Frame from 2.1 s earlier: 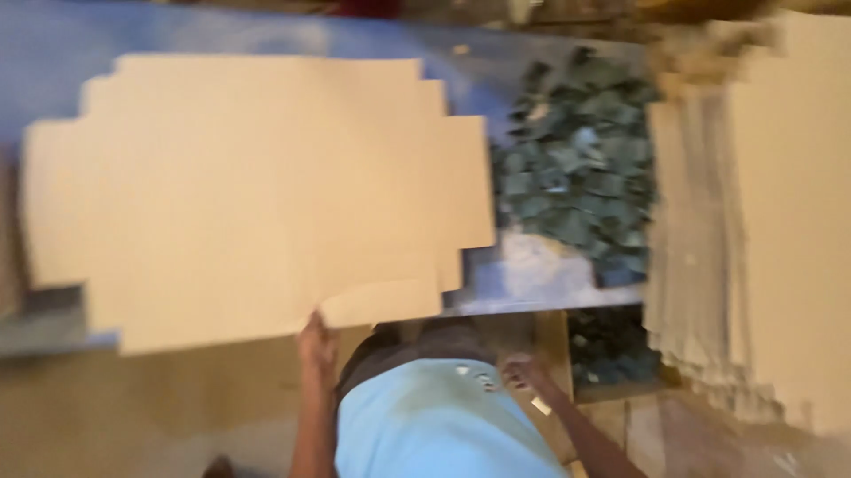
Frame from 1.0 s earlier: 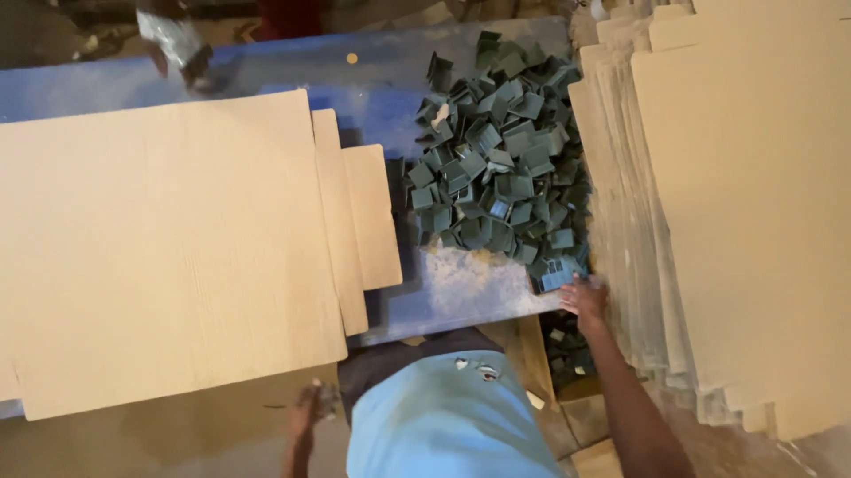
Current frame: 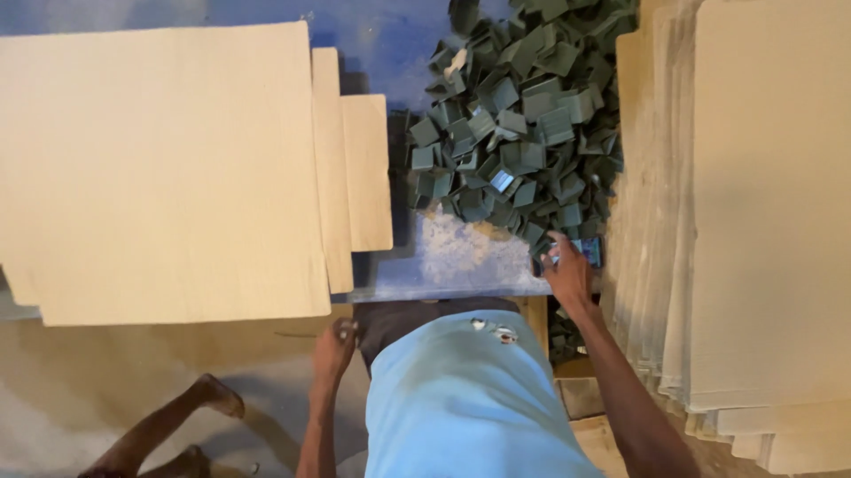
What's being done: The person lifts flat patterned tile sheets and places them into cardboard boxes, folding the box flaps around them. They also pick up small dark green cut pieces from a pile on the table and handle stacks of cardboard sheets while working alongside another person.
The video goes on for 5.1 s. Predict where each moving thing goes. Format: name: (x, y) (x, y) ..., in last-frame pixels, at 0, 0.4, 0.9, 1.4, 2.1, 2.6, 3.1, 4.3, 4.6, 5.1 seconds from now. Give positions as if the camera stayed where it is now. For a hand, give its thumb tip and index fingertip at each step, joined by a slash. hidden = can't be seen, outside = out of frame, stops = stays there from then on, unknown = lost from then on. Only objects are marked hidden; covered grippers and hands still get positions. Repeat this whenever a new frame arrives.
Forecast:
dark green corner piece: (543, 246) (497, 272) (392, 324) (393, 355) (327, 346) (341, 354) hidden (314, 440) (314, 420) (289, 407)
dark green corner piece: hidden hidden hidden hidden (437, 206) (410, 163) (417, 200) hidden hidden (385, 308)
left hand: (357, 325)/(349, 322) (428, 318)/(412, 291) (388, 324)/(382, 312) (388, 356)/(383, 349) (326, 347)/(331, 346) (344, 351)/(357, 355) (348, 381)/(357, 375) (317, 438)/(322, 431) (315, 421)/(316, 413) (290, 417)/(286, 403)
right hand: (548, 254)/(555, 232) (507, 273)/(511, 274) (438, 254)/(436, 228) (482, 266)/(488, 253) (437, 212)/(433, 206) (403, 170)/(403, 164) (409, 203)/(411, 199) (378, 259)/(374, 260) (379, 248)/(379, 249) (386, 308)/(386, 295)

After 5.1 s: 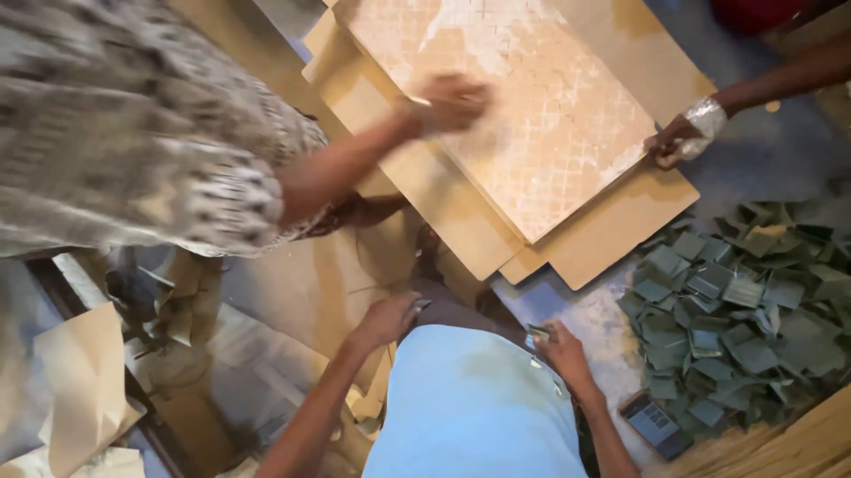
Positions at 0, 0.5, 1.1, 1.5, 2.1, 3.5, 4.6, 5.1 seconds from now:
die-cut cardboard box blank: (512, 133) (512, 133) (512, 133) (512, 133) (512, 133) (512, 133) (484, 106) (497, 99)
stack of patterned tiles: (503, 100) (503, 100) (478, 77) (476, 88) (494, 98) stops
dark green corner piece: (420, 304) (403, 167) (392, 49) (380, 49) (356, 125) (334, 76) (345, 76) (344, 69)
dark green corner piece: (539, 332) (574, 247) (590, 68) (575, 74) (544, 310) (548, 295) (550, 294) (550, 286)
left hand: (416, 310)/(418, 298) (397, 168)/(394, 165) (381, 49)/(380, 54) (372, 45)/(374, 50) (348, 128)/(347, 133) (336, 76)/(337, 81) (346, 67)/(332, 55) (343, 70)/(341, 66)
right hand: (543, 335)/(549, 326) (577, 245)/(575, 262) (587, 59)/(594, 70) (576, 65)/(590, 68) (527, 292)/(544, 281) (546, 281)/(541, 288) (554, 299)/(556, 293) (546, 282)/(557, 287)

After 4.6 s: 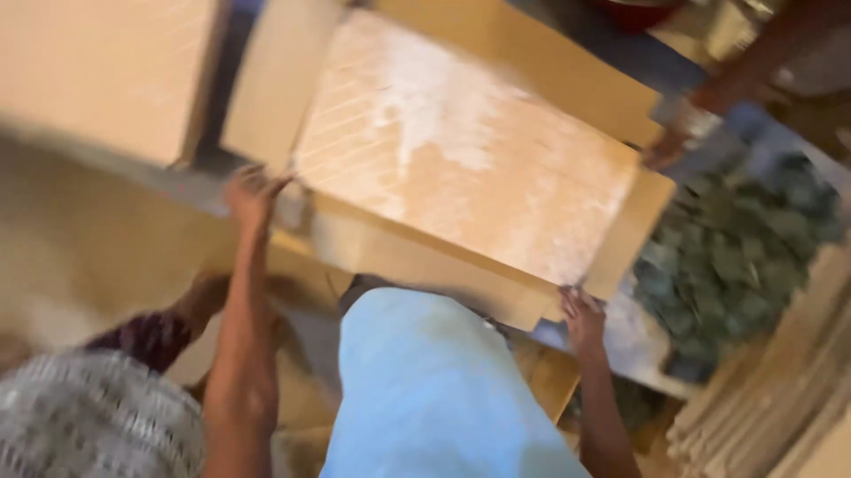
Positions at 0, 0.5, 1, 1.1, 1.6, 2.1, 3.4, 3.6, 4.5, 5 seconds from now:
die-cut cardboard box blank: (452, 159) (482, 161) (466, 167) (465, 167) (474, 167) (483, 188) outside outside hidden hidden
die-cut cardboard box blank: hidden hidden hidden hidden hidden hidden outside outside (567, 184) (473, 176)
stack of patterned tiles: (463, 149) (463, 149) (463, 149) (463, 149) (463, 149) (468, 193) outside outside hidden hidden
left hand: (288, 177)/(264, 170) (286, 182)/(279, 177) (314, 181)/(293, 173) (310, 182)/(288, 185) (311, 179)/(311, 192) (273, 173)/(277, 187) (553, 297)/(556, 275) (559, 354)/(558, 342) (519, 299)/(517, 305) (444, 292)/(443, 296)
right hand: (579, 297)/(575, 287) (571, 291)/(578, 286) (552, 281)/(568, 276) (549, 281)/(557, 276) (562, 277)/(556, 277) (556, 290)/(544, 304) (772, 443)/(822, 467) (776, 462)/(804, 467) (548, 351)/(536, 326) (540, 382)/(533, 373)

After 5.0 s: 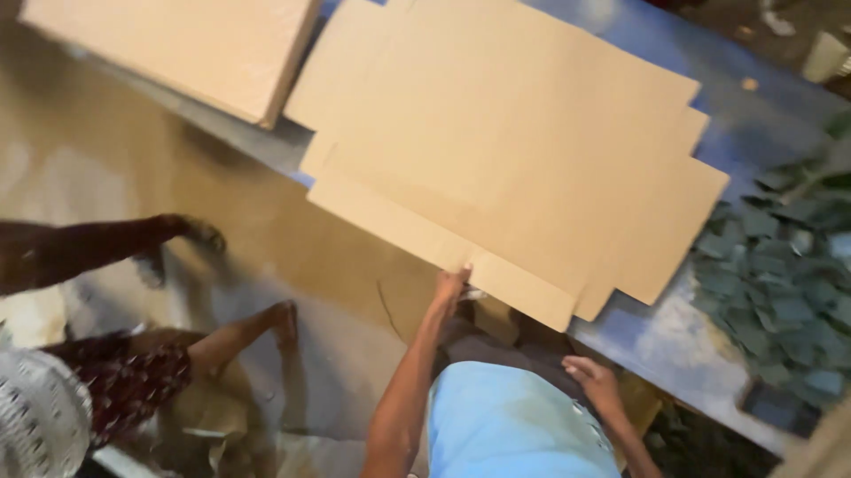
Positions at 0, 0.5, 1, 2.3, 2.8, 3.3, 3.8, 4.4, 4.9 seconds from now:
die-cut cardboard box blank: (505, 149) (464, 125) (517, 173) stops
dark green corner piece: hidden hidden (740, 321) (577, 388) (572, 386) hidden hidden hidden (445, 430)
dark green corner piece: hidden hidden hidden (721, 413) (706, 408) (704, 250) (696, 280) (665, 308) (630, 324)
left hand: (471, 263)/(472, 270) (446, 254)/(451, 262) (507, 315)/(505, 314) (571, 388)/(583, 374) (574, 395)/(569, 379) (505, 425)/(501, 428) (513, 407)/(510, 402) (477, 418)/(473, 415) (451, 429)/(447, 423)
right hand: (572, 364)/(567, 356) (592, 369)/(591, 358) (739, 326)/(745, 315) (721, 423)/(709, 398) (728, 418)/(695, 401) (716, 256)/(696, 256) (702, 283)/(685, 287) (670, 314)/(655, 313) (632, 331)/(623, 328)

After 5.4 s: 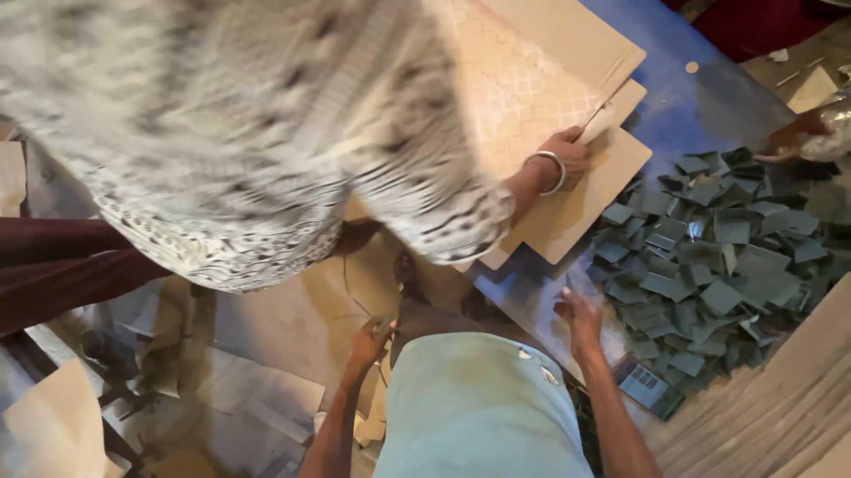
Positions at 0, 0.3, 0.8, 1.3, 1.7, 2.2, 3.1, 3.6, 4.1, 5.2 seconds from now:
stack of patterned tiles: (512, 86) (512, 86) (512, 86) (454, 137) (456, 131) (449, 127) (432, 129) stops
dark green corner piece: (386, 325) (424, 316) (433, 159) (447, 48) (451, 41) (439, 38) (309, 113) (315, 145) (304, 136) (294, 112)
dark green corner piece: (564, 285) (604, 276) (613, 168) (561, 119) (563, 121) (564, 107) (531, 281) (535, 295) (534, 295) (526, 279)
left hand: (395, 324)/(384, 319) (434, 308)/(424, 309) (439, 169)/(433, 154) (442, 56)/(437, 36) (442, 48)/(437, 44) (439, 46)/(433, 30) (308, 80)/(293, 105) (305, 126)/(315, 142) (298, 112)/(307, 137) (294, 99)/(296, 115)
right hand: (569, 291)/(563, 295) (607, 282)/(597, 286) (605, 173)/(605, 174) (547, 124)/(575, 121) (550, 123)/(575, 126) (555, 114)/(573, 125) (540, 267)/(531, 271) (544, 278)/(536, 286) (544, 280)/(528, 290) (532, 270)/(533, 274)

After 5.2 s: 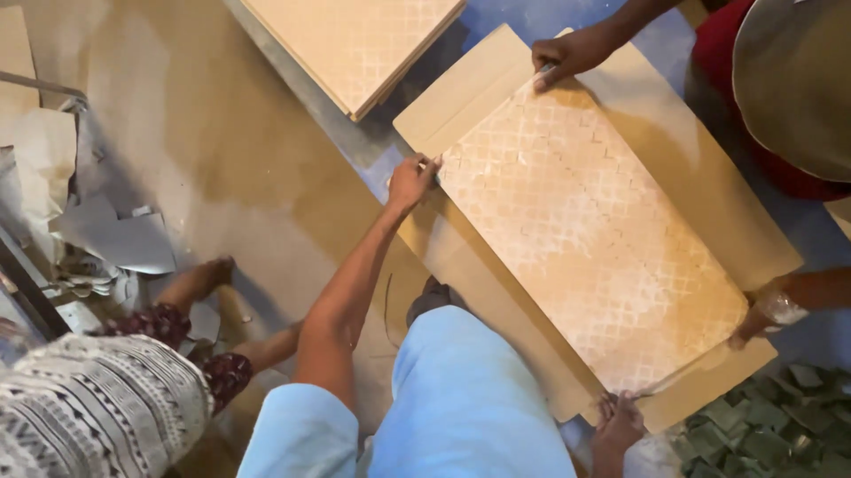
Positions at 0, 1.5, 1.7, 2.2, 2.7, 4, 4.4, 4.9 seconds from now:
die-cut cardboard box blank: (596, 232) (573, 248) (570, 247) (585, 239) (567, 250) (848, 264) hidden hidden
die-cut cardboard box blank: hidden hidden hidden hidden hidden outside outside (593, 266)
stack of patterned tiles: (592, 236) (592, 236) (592, 236) (592, 236) (576, 254) (848, 261) hidden hidden
left hand: (438, 160)/(431, 170) (445, 202)/(440, 161) (444, 192)/(444, 165) (436, 183)/(410, 187) (422, 176)/(410, 177) (619, 453)/(646, 428) outside/(676, 477) (476, 298)/(475, 289)
right hand: (624, 395)/(622, 396) (593, 392)/(616, 388) (601, 391)/(604, 392) (607, 403)/(596, 400) (584, 388)/(566, 389) outside outside (529, 444)/(540, 420)

